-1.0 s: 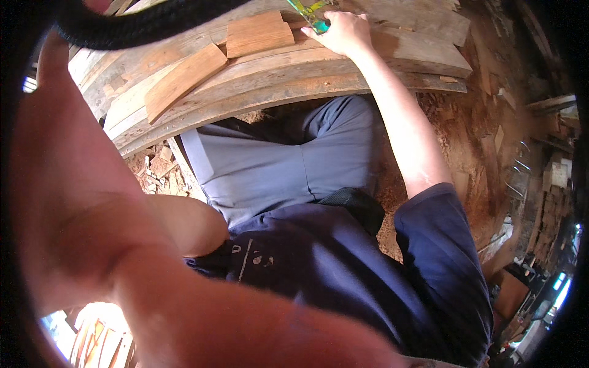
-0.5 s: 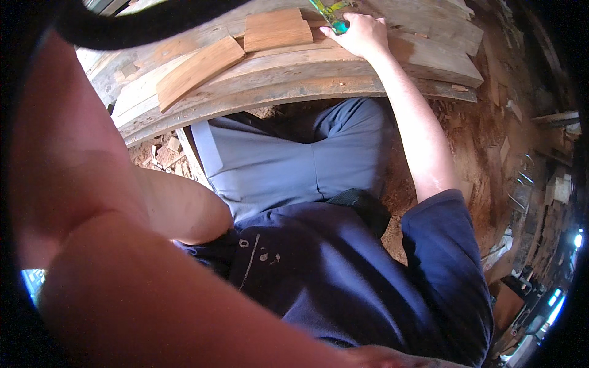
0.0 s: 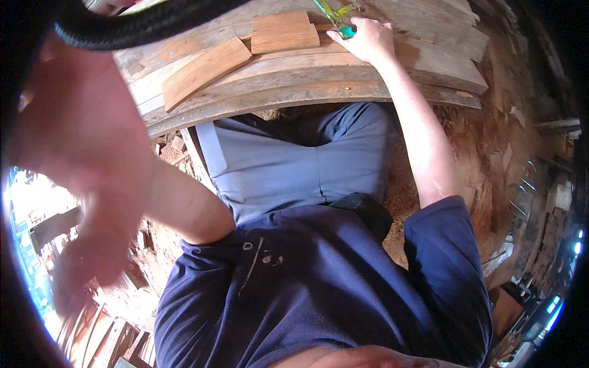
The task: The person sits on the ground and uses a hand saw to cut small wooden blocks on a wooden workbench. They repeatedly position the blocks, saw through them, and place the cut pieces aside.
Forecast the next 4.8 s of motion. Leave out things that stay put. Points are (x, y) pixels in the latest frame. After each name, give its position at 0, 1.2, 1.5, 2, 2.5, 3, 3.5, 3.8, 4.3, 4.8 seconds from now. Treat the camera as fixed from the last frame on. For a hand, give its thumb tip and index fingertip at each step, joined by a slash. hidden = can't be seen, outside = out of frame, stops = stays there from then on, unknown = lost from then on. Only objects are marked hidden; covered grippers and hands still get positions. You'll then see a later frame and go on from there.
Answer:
long flat wooden block: (206, 72) (126, 122) (131, 132) (137, 131) stops
long narrow wooden batten: (197, 162) (197, 162) (197, 162) (197, 162) (210, 185) (213, 195) (204, 215) (214, 216) (218, 213) (220, 213)
right hand: (329, 35)/(353, 29) (332, 34)/(358, 30) (333, 35)/(360, 32) (336, 34)/(359, 18) (337, 36)/(361, 21) (340, 33)/(361, 23) (344, 32)/(367, 25) (344, 31)/(367, 20) stops

